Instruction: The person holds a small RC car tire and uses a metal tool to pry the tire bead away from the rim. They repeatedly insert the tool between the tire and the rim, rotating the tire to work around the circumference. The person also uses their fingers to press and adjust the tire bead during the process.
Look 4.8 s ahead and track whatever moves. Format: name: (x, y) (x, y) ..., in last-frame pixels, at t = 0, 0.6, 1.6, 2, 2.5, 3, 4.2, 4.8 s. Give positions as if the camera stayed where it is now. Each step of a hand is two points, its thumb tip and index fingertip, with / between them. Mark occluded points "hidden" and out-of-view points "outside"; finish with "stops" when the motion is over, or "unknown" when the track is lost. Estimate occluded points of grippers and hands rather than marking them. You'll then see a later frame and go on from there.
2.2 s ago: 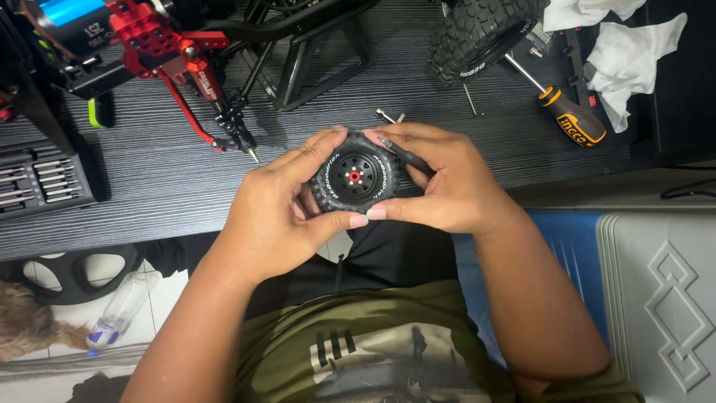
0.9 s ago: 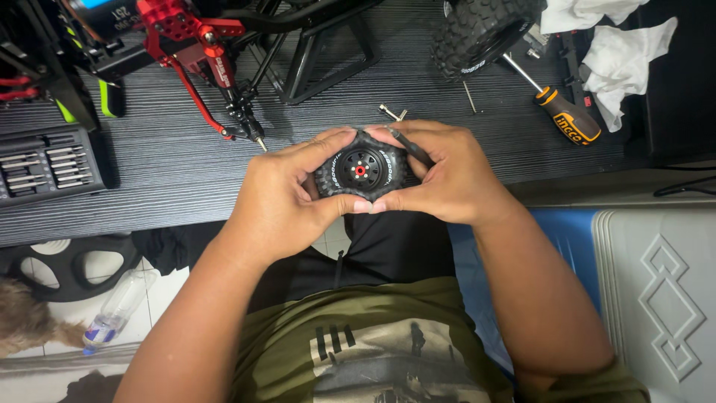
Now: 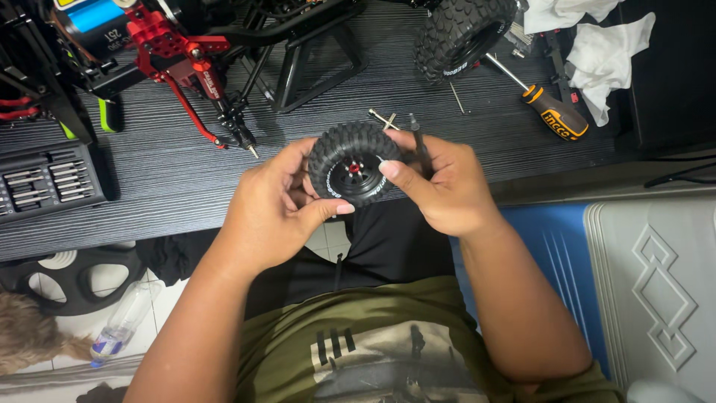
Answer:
black RC wheel with knobby tire and red hub: (355, 166) (356, 168) (369, 173) (366, 191) (358, 201) (355, 203) (354, 201) (352, 194)
slim gray precision screwdriver: (421, 146) (435, 140) (415, 121) (400, 146) (380, 139) (384, 136) (389, 136) (381, 135)
left hand: (348, 208)/(330, 148) (350, 207)/(334, 152) (372, 230)/(348, 150) (348, 170)/(349, 167) (339, 171)/(336, 191) (332, 166)/(322, 202) (329, 168)/(319, 203) (332, 162)/(334, 171)
right hand: (388, 170)/(384, 142) (395, 163)/(388, 152) (391, 132)/(390, 158) (381, 157)/(366, 159) (360, 161)/(362, 174) (360, 155)/(375, 184) (365, 158)/(370, 178) (364, 155)/(364, 167)

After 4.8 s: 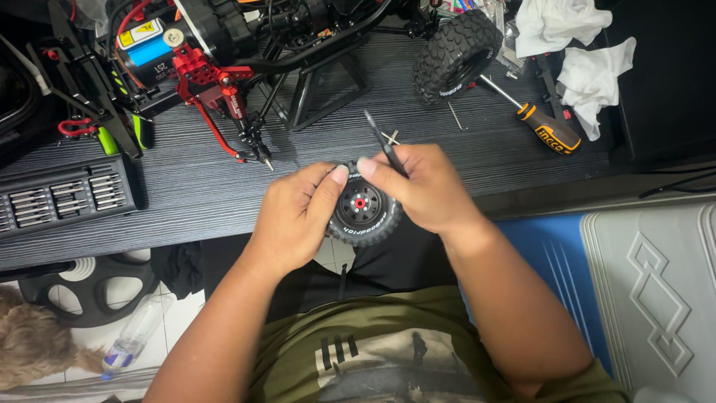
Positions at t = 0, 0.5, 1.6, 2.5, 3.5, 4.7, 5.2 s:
black RC wheel with knobby tire and red hub: (360, 203) (361, 209) (358, 211) (357, 206) (358, 220) stops
slim gray precision screwdriver: (387, 148) (393, 147) (383, 162) (403, 145) (403, 169) (402, 159) (393, 161)
left hand: (342, 172)/(344, 181) (338, 176)/(331, 206) (347, 182)/(352, 176) (333, 174)/(342, 196) (349, 204)/(351, 186) (336, 186)/(343, 181) (344, 189)/(350, 181)
right hand: (371, 166)/(371, 177) (370, 164)/(378, 188) (366, 183)/(364, 173) (373, 168)/(368, 179) (371, 183)/(380, 194) (373, 176)/(373, 184) (365, 177)/(374, 191)

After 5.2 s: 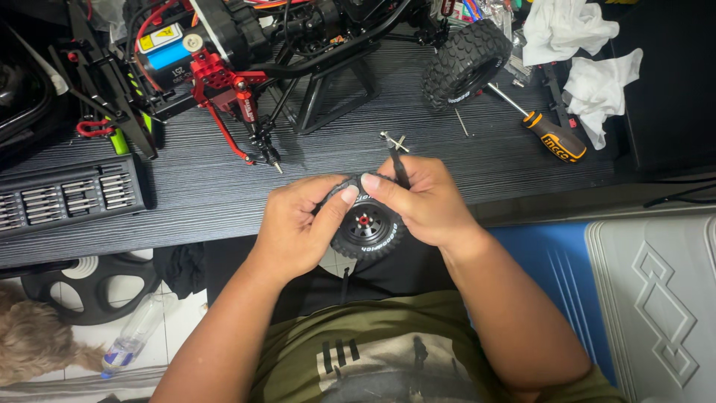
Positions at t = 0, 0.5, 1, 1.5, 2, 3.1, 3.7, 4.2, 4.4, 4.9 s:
black RC wheel with knobby tire and red hub: (362, 218) (358, 210) (358, 209) (360, 216) (361, 223) (362, 223) (361, 197) (349, 189) (352, 190) (361, 187)
slim gray precision screwdriver: (398, 166) (390, 158) (397, 155) (413, 170) (421, 192) (397, 173) (415, 146) (411, 162) (407, 181) (422, 182)
left hand: (350, 192)/(356, 184) (346, 187)/(350, 173) (342, 183)/(346, 172) (344, 191)/(354, 181) (350, 203)/(358, 188) (346, 190)/(353, 160) (342, 187)/(348, 162) (325, 172)/(336, 151) (318, 168)/(338, 154) (322, 178)/(338, 144)
right hand: (371, 181)/(379, 195) (365, 185)/(365, 180) (369, 175)/(371, 186) (374, 183)/(381, 194) (376, 207)/(378, 198) (374, 182)/(375, 200) (388, 163)/(384, 172) (371, 208)/(370, 147) (353, 245)/(364, 141) (365, 238)/(372, 138)

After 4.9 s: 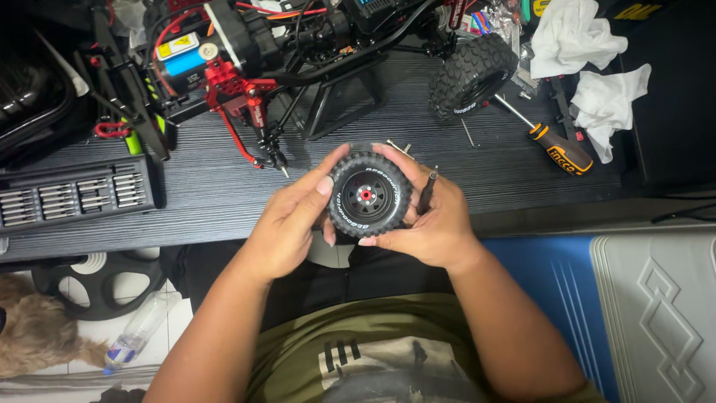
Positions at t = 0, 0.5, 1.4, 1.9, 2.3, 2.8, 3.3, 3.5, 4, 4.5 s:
slim gray precision screwdriver: (427, 191) (439, 196) (419, 200) (425, 188) (431, 172) (424, 175) (402, 176) (405, 179) (400, 178) (394, 182)
left hand: (328, 184)/(346, 150) (338, 188)/(348, 153) (348, 213)/(341, 153) (352, 223)/(338, 147) (375, 246)/(342, 162) (372, 237)/(335, 150) (373, 226)/(336, 144) (380, 225)/(336, 147) stops
right hand: (369, 245)/(380, 146) (367, 250)/(393, 153) (354, 234)/(393, 151) (363, 238)/(390, 143) (380, 228)/(385, 150) (381, 227)/(385, 151) (418, 196)/(404, 173) (426, 198)/(411, 172) (412, 187)/(414, 176) (412, 192)/(412, 181)

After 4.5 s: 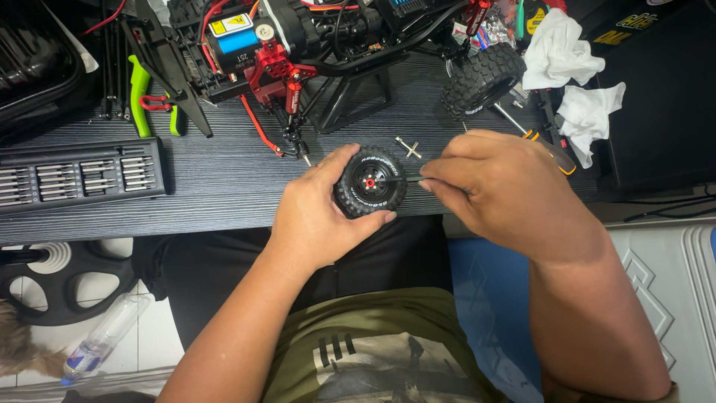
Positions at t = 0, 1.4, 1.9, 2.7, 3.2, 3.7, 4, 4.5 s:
left hand: (389, 218)/(353, 146) (406, 237)/(346, 143) (403, 221)/(340, 143) (387, 226)/(357, 148) (388, 226)/(363, 150) (382, 229)/(369, 154) stops
right hand: (428, 189)/(429, 179) (403, 183)/(398, 161) (419, 178)/(412, 172) (411, 177)/(396, 166) (410, 170)/(394, 157) (412, 173)/(399, 164) (412, 177)/(404, 170) (411, 172)/(405, 169)

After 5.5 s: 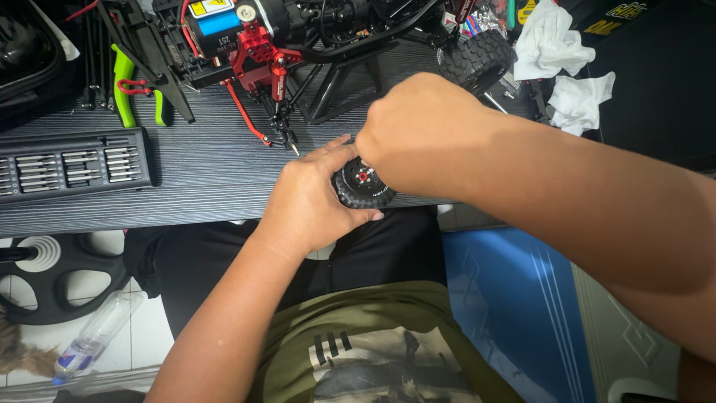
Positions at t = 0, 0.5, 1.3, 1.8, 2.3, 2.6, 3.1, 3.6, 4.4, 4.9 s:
black RC wheel with knobby tire and red hub: (362, 176) (368, 176) (365, 187) (366, 190) (364, 194) (367, 203) (369, 183) (369, 170) stops
slim gray precision screwdriver: hidden (399, 138) (414, 177) (420, 188) (408, 212) (415, 205) (426, 180) (423, 163) (461, 169) (461, 167)
left hand: (375, 219)/(359, 146) (385, 220)/(351, 139) (381, 228)/(360, 152) (377, 247)/(366, 139) (369, 233)/(365, 146) (367, 235)/(369, 152) (397, 216)/(347, 149) (383, 219)/(336, 163) (409, 221)/(364, 139) (389, 208)/(375, 139)
right hand: (402, 162)/(408, 157) (417, 135)/(453, 133) (385, 227)/(391, 160) (376, 241)/(398, 162) (367, 250)/(390, 176) (382, 250)/(399, 163) (399, 222)/(405, 166) (404, 190)/(402, 164) (468, 175)/(467, 158) (462, 171)/(472, 157)

